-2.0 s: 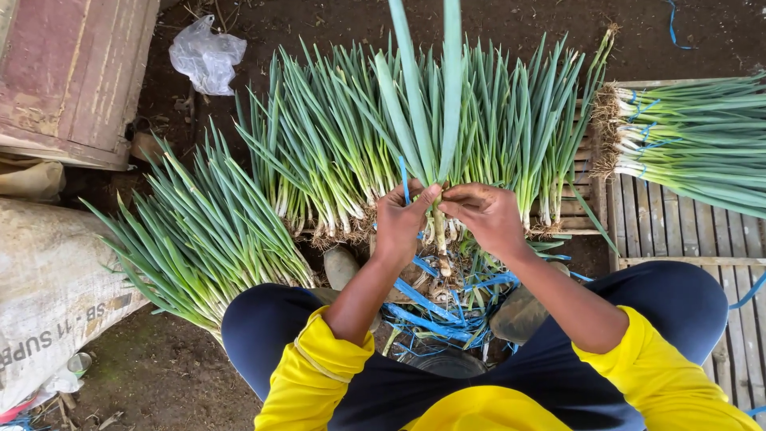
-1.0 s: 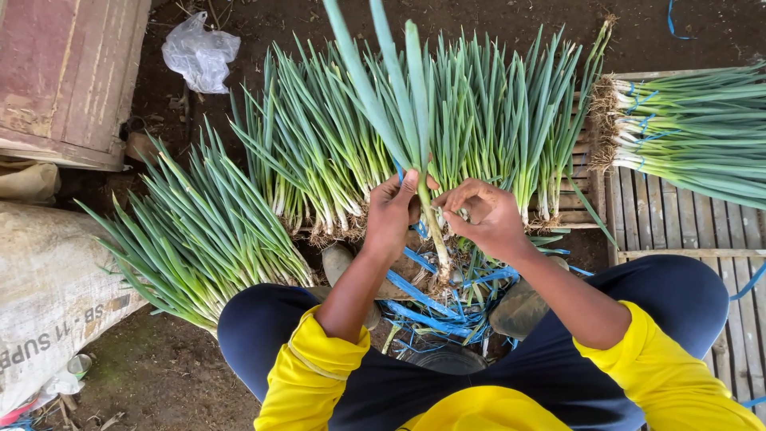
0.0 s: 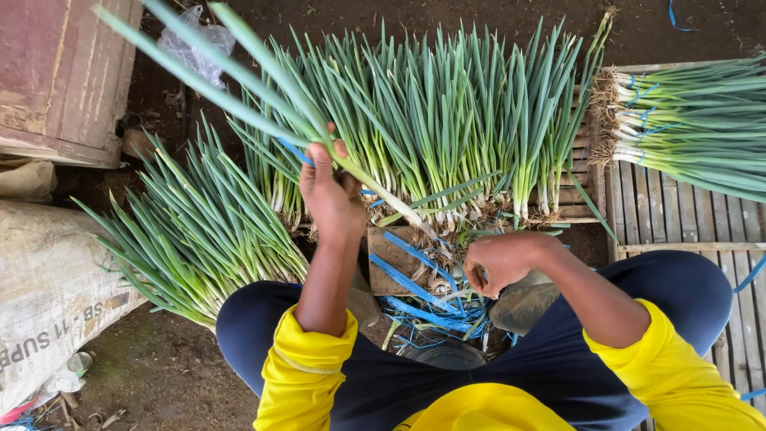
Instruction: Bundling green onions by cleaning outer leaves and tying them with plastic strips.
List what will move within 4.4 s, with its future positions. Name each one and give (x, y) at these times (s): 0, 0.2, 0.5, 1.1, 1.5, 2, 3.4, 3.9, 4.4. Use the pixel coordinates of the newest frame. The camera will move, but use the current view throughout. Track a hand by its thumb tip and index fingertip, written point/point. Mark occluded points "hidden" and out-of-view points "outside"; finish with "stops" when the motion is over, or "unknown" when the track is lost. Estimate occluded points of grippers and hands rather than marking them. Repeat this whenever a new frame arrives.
large green onion: (321, 139) (340, 144) (401, 166) (429, 176) (430, 179) (429, 179) (408, 165) (424, 179) (418, 171)
blue plastic strip: (294, 151) (316, 153) (370, 165) (399, 173) (402, 174) (401, 174) (404, 178) (411, 177) (409, 171)
left hand: (313, 145)/(339, 131) (333, 147)/(353, 136) (392, 170)/(409, 168) (421, 185)/(435, 189) (423, 187)/(435, 192) (420, 185)/(433, 191) (415, 184)/(423, 156) (437, 185)/(441, 161) (425, 184)/(435, 172)
right hand: (487, 292)/(481, 293) (464, 246)/(459, 245) (448, 204)/(445, 198) (445, 207)/(442, 203) (444, 211)/(440, 205) (446, 203)/(440, 204) (443, 208)/(441, 199) (443, 208)/(440, 209) (445, 204)/(437, 208)

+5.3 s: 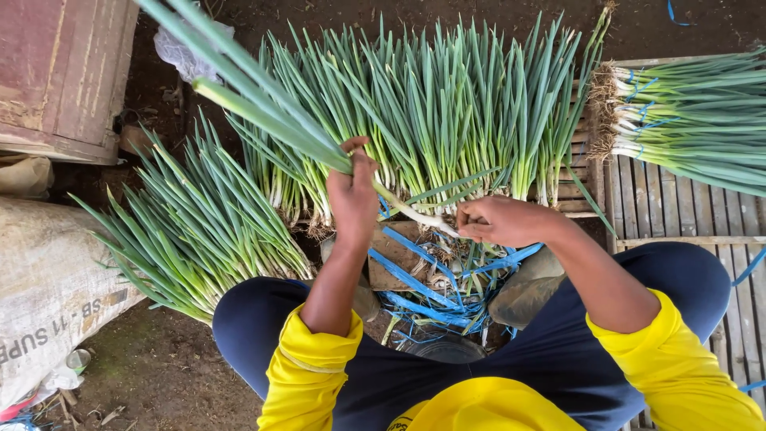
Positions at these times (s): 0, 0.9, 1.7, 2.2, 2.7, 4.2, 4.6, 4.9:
large green onion: (343, 163) (396, 175) (398, 175) (366, 163) (318, 160) (383, 155) (388, 151) (382, 156)
blue plastic strip: (383, 206) (421, 218) (404, 217) (394, 216) (355, 208) (391, 212) (368, 146) (365, 151)
left hand: (359, 157)/(368, 142) (418, 168)/(420, 160) (418, 174)/(417, 163) (380, 158)/(390, 149) (323, 145)/(338, 134) (392, 161)/(392, 150) (397, 162)/(400, 142) (399, 164)/(403, 146)
right hand: (470, 230)/(464, 232) (428, 217)/(432, 207) (446, 198)/(441, 199) (461, 186)/(455, 191) (462, 222)/(456, 216) (435, 222)/(431, 216) (436, 215)/(435, 207) (438, 211)/(438, 202)

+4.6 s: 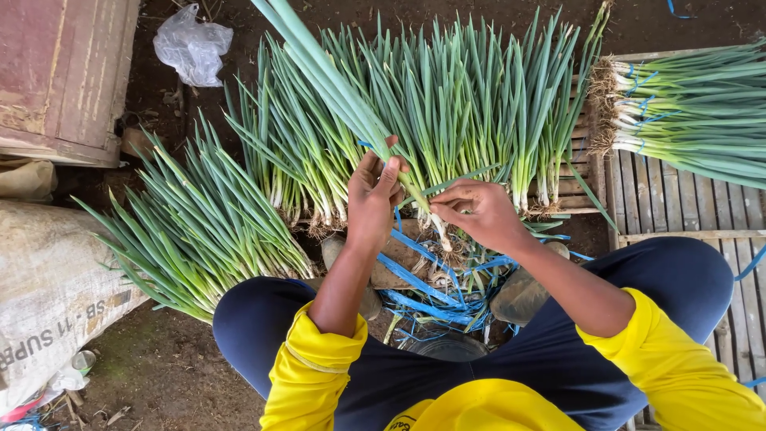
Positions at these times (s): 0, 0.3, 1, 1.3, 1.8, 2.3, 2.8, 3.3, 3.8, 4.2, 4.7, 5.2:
large green onion: (385, 150) (379, 154) (407, 167) (410, 176) (404, 176) (407, 177) (401, 174) (406, 174) (410, 175) (414, 178) (414, 179) (412, 168)
blue plastic strip: (365, 145) (362, 149) (408, 223) (416, 224) (423, 211) (417, 217) (412, 222) (415, 224) hidden hidden hidden hidden
left hand: (395, 160)/(397, 140) (396, 162)/(400, 144) (403, 166)/(419, 171) (412, 171)/(422, 167) (413, 174)/(416, 153) (416, 174)/(417, 153) (401, 168)/(416, 159) (410, 172)/(420, 158) (412, 177)/(416, 151) (419, 176)/(422, 149) (421, 177)/(427, 150) (424, 180)/(427, 159)
right hand: (435, 212)/(433, 204) (436, 208)/(436, 200) (448, 187)/(445, 180) (433, 213)/(435, 195) (435, 207)/(439, 194) (436, 209)/(439, 202) (447, 204)/(445, 194) (437, 215)/(438, 200) (438, 217)/(441, 201) (444, 198)/(441, 200) (443, 205)/(442, 205) (440, 213)/(446, 202)

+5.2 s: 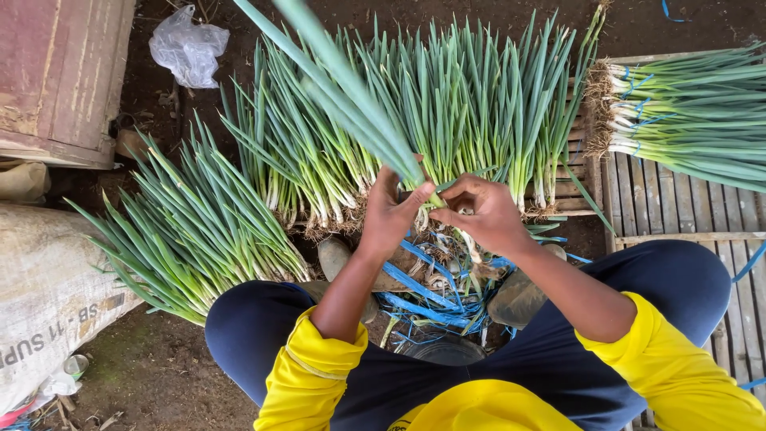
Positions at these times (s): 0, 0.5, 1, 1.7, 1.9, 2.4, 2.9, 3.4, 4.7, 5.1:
large green onion: (407, 170) (411, 178) (397, 175) (360, 170) (342, 166) (338, 166) (388, 144) (381, 128) (370, 133) (392, 124)
blue plastic strip: hidden (413, 147) (390, 146) (349, 147) (332, 142) (369, 148) (408, 155) (392, 146) (370, 152) (385, 159)
left hand: (418, 181)/(422, 160) (416, 183)/(427, 172) (406, 177)/(413, 169) (372, 167)/(375, 155) (351, 163)/(355, 149) (355, 165)/(353, 146) (416, 180)/(417, 175) (399, 177)/(405, 171) (405, 173)/(389, 163) (396, 173)/(403, 151)
right hand: (435, 214)/(440, 204) (445, 193)/(444, 194) (438, 212)/(444, 188) (453, 189)/(449, 194) (453, 195)/(448, 203) (433, 220)/(437, 214) (424, 234)/(429, 236) (419, 237)/(418, 252) (419, 234)/(417, 227) (432, 229)/(424, 223)

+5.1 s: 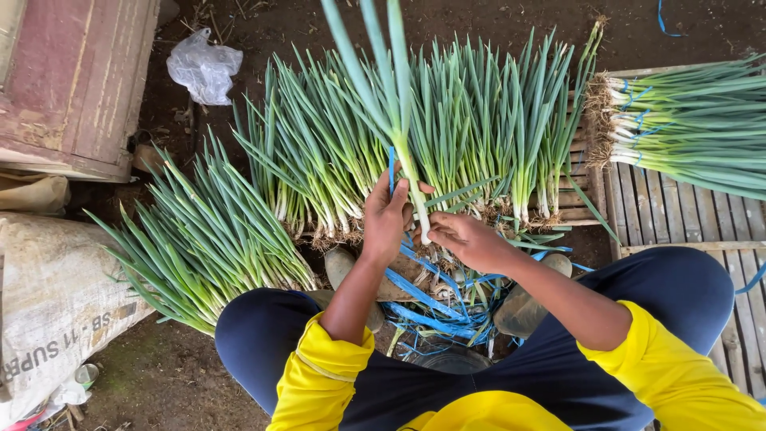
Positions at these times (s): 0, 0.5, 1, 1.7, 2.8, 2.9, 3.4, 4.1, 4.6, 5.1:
large green onion: (397, 136) (406, 154) (412, 165) (333, 127) (253, 119) (251, 124) (258, 133) (255, 138) (194, 154) (199, 151)
blue plastic strip: (391, 169) (399, 180) (406, 188) (332, 156) (254, 153) (252, 156) (261, 156) (253, 156) (181, 176) (188, 168)
thin green onion: hidden hidden hidden hidden hidden hidden hidden (384, 114) (403, 136) (403, 136)
left hand: (401, 182)/(408, 162) (417, 195)/(418, 176) (423, 203)/(423, 185) (354, 169)/(350, 145) (271, 169)/(267, 143) (269, 172)/(267, 146) (284, 179)/(290, 157) (277, 171)/(290, 172) (220, 183)/(229, 180) (225, 177)/(237, 176)
right hand: (436, 237)/(429, 232) (433, 220)/(439, 213) (459, 200)/(446, 202) (446, 214)/(441, 210) (353, 209)/(346, 193) (349, 211)/(348, 196) (369, 196)/(378, 186) (407, 171)/(414, 151) (330, 224)/(345, 201) (339, 201)/(359, 188)

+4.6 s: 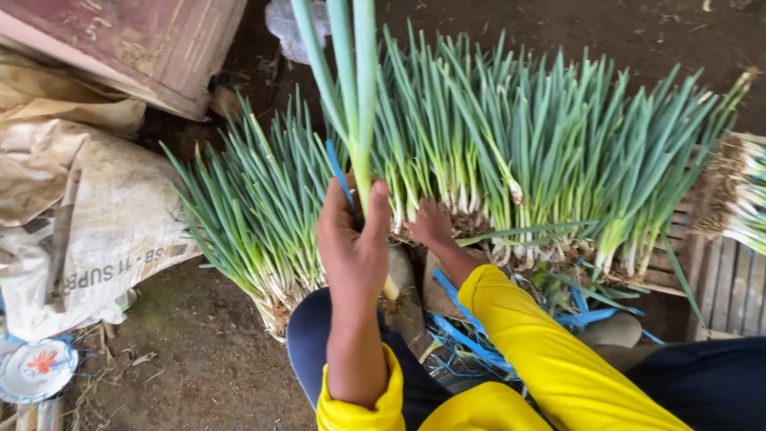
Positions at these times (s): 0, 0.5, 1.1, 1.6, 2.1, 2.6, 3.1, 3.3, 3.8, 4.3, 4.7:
large green onion: (359, 150) (369, 150) (466, 203) (477, 209) (484, 217) (481, 221) (481, 229) (493, 236) (500, 241) (499, 239) (491, 236)
blue plastic strip: (339, 171) (351, 165) (412, 295) (433, 263) (455, 231) (476, 200) (451, 247) (460, 267) (461, 258) (462, 249) (463, 243)
handful of green onions: hidden (429, 167) (522, 170) (526, 170) (518, 185) (509, 185) (528, 183) (519, 187) (509, 194) (521, 198) (506, 196)
left hand: (380, 189)/(385, 187) (390, 186)/(399, 186) (487, 206)/(505, 240) (510, 223)/(488, 203) (533, 224)/(531, 230) (529, 233)/(536, 221) (511, 241)/(534, 239) (532, 246)/(547, 250) (543, 250)/(523, 278) (535, 246)/(518, 278) (524, 238)/(534, 255)
right hand: (404, 223)/(423, 202) (428, 205)/(446, 194) (544, 253)/(551, 227) (527, 292)/(541, 254) (551, 273)/(543, 250) (567, 257)/(547, 246) (579, 251)/(556, 241) (567, 265)/(539, 259) (563, 257)/(544, 250) (549, 271)/(549, 259) (557, 266)/(552, 264)

